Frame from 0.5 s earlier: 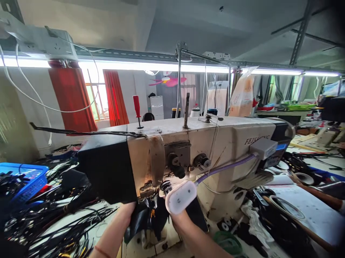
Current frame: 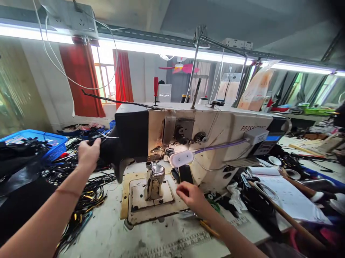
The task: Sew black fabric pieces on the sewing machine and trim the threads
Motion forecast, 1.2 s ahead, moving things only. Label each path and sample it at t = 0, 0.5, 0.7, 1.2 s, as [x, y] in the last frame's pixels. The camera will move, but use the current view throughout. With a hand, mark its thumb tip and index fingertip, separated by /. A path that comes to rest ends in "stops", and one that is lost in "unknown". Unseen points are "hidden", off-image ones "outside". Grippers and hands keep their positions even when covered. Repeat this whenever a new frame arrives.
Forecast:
black fabric piece: [138, 214] outside outside outside
scissors with green and yellow handles: [201, 219] [201, 219] [199, 211] outside
right hand: [177, 187]/[178, 191] [215, 217]/[201, 209] [213, 213]/[203, 206] outside

